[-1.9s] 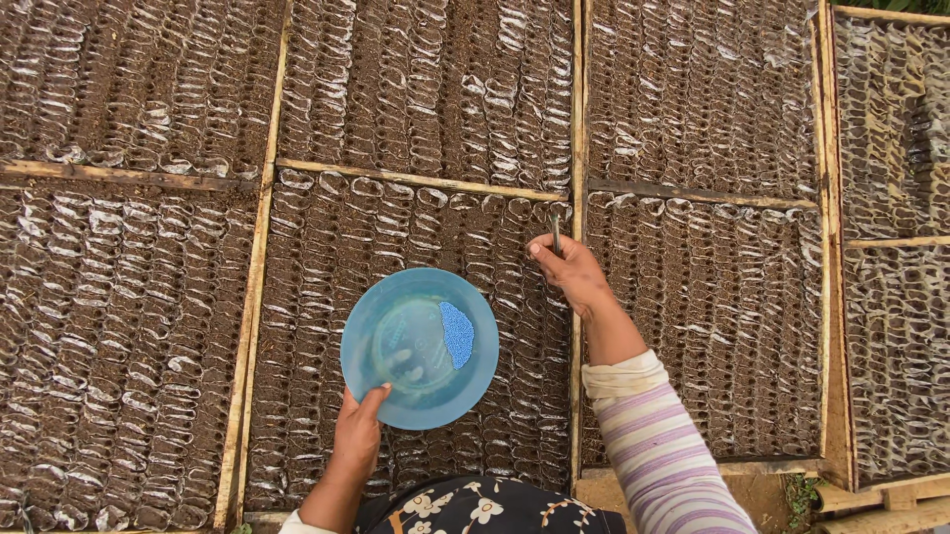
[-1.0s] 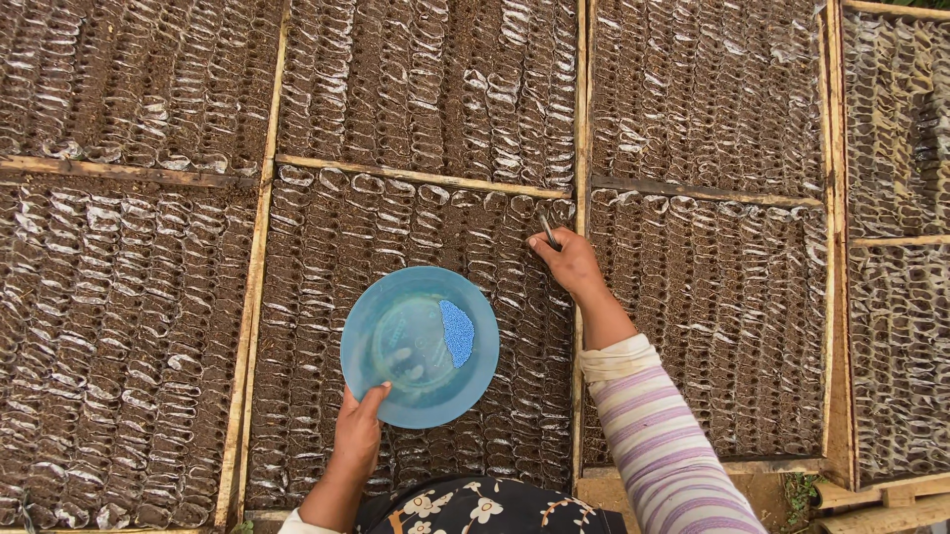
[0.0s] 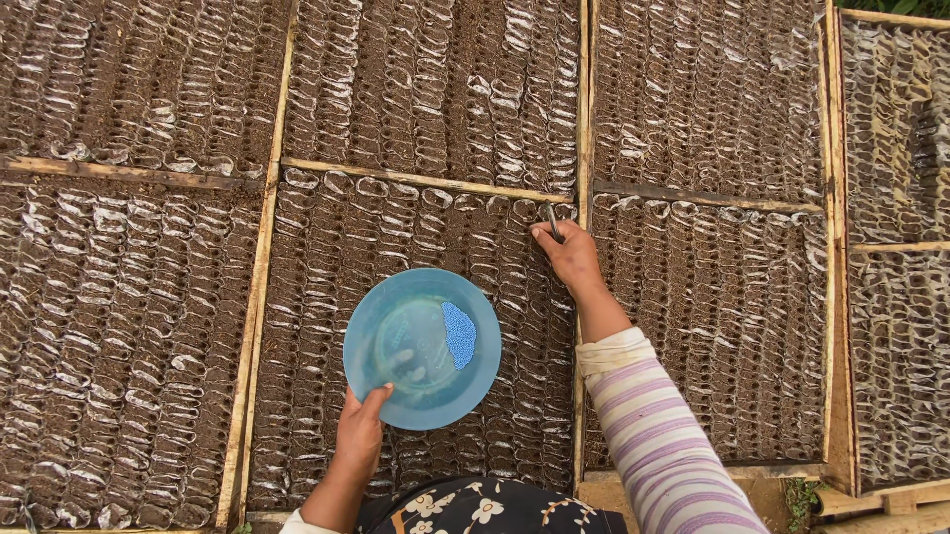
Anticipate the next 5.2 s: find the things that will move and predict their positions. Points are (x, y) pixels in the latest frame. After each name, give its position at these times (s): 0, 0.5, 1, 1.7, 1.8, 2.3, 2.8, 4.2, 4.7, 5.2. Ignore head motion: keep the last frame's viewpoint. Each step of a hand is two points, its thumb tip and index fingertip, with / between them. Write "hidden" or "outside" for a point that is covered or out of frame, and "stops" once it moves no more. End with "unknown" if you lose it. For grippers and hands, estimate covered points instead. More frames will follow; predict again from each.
blue plastic bowl of blue seeds: (422, 349) (426, 348) (435, 347) (439, 335) (436, 336) (429, 341) (436, 337) (451, 342) (451, 335) (438, 335)
small thin dark stick: (554, 223) (515, 283) (466, 345) (547, 241) (552, 226) (549, 221) (542, 225) (480, 340) (517, 295) (553, 204)
left hand: (389, 387)/(373, 363) (392, 387)/(377, 359) (401, 384)/(388, 360) (405, 369)/(388, 345) (402, 369)/(387, 346) (395, 372)/(380, 355) (402, 364)/(386, 350) (414, 373)/(404, 352) (415, 365)/(401, 344) (404, 366)/(388, 345)
right hand: (534, 231)/(532, 231) (495, 292)/(489, 283) (479, 337)/(473, 328) (530, 253)/(529, 248) (540, 235)/(538, 234) (539, 232)/(540, 227) (534, 230)/(536, 222) (500, 335)/(499, 328) (501, 307)/(501, 299) (535, 210)/(536, 209)

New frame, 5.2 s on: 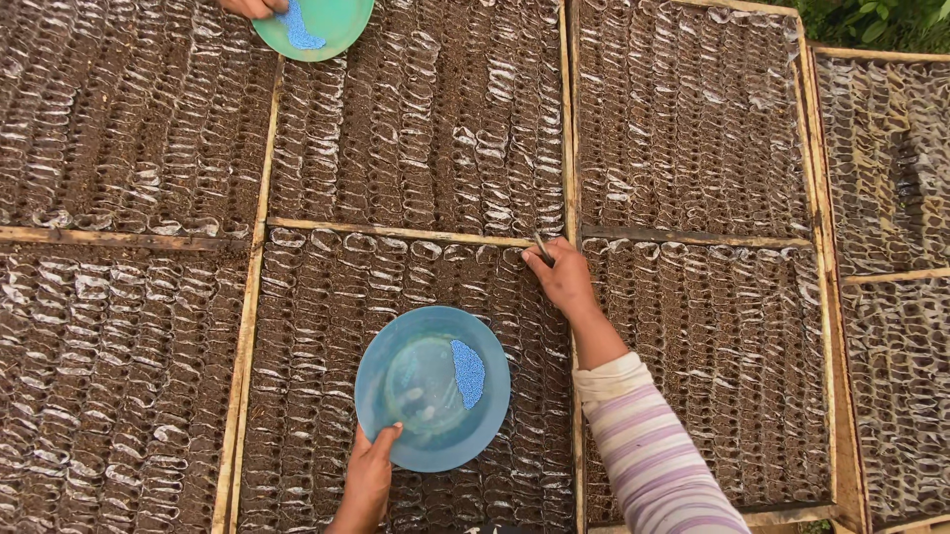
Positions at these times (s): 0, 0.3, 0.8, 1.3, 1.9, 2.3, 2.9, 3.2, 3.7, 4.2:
small thin dark stick: (543, 249) (543, 249) (513, 248) (464, 385) (507, 315) (506, 251) (504, 248) (504, 248) (500, 254) (505, 260)
right hand: (525, 257)/(526, 255) (527, 256)/(528, 254) (501, 259)/(499, 250) (484, 378)/(467, 358) (488, 326)/(488, 323) (495, 266)/(508, 257) (496, 263)/(512, 250) (496, 261)/(511, 252) (490, 268)/(506, 268) (495, 274)/(488, 295)

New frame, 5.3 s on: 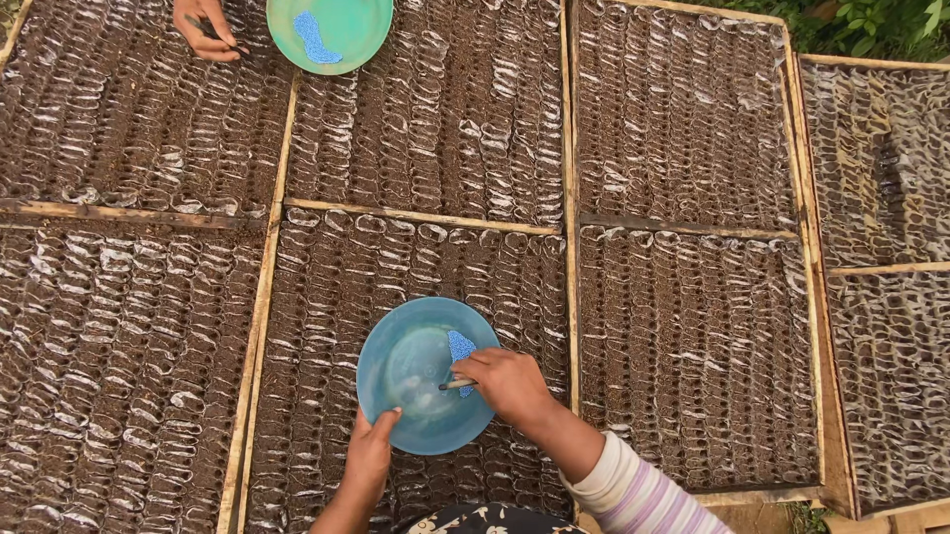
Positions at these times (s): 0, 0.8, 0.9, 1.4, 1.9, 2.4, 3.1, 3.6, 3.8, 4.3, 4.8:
blue plastic bowl of blue seeds: (430, 375) (429, 372) (427, 371) (412, 373) stops
small thin dark stick: (457, 384) (460, 382) (461, 374) (515, 250) (515, 245) (513, 251) (535, 248) (519, 253) (508, 254) (513, 249) (513, 243)
left hand: (396, 412)/(385, 388) (396, 407)/(381, 385) (395, 409)/(380, 384) (380, 410)/(363, 390) stops
right hand: (463, 379)/(453, 370) (471, 385)/(445, 369) (468, 381)/(446, 366) (501, 267)/(496, 239) (501, 263)/(498, 233) (497, 266)/(499, 238) (505, 264)/(501, 233) (501, 277)/(497, 239) (502, 276)/(494, 242) (498, 265)/(491, 240) (493, 257)/(488, 249)

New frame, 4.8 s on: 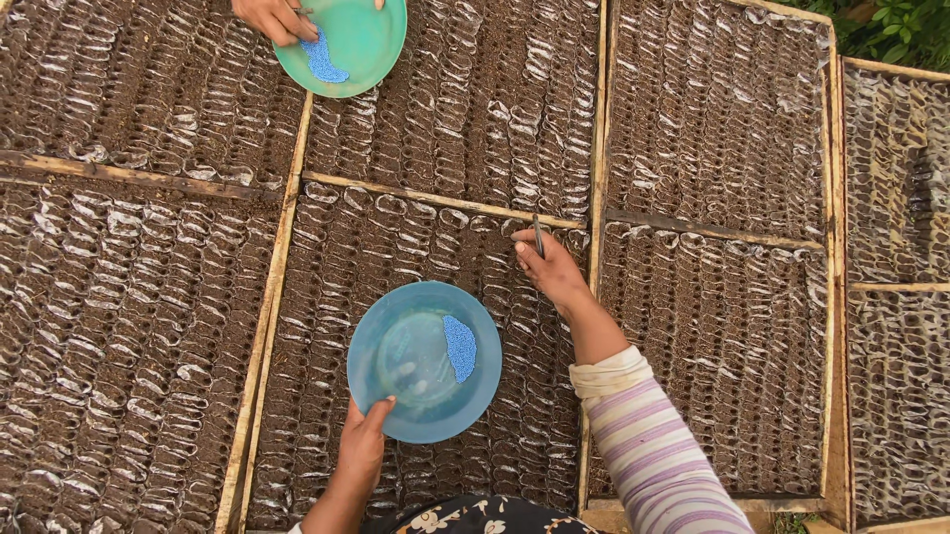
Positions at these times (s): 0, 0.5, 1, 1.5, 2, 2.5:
small thin dark stick: (537, 234) (515, 241) (540, 232) (576, 224) (540, 246) (536, 244)
right hand: (516, 247)/(511, 238) (500, 252)/(512, 234) (523, 244)/(527, 242) (564, 219)/(546, 230) (530, 243)/(523, 247) (514, 246)/(515, 247)

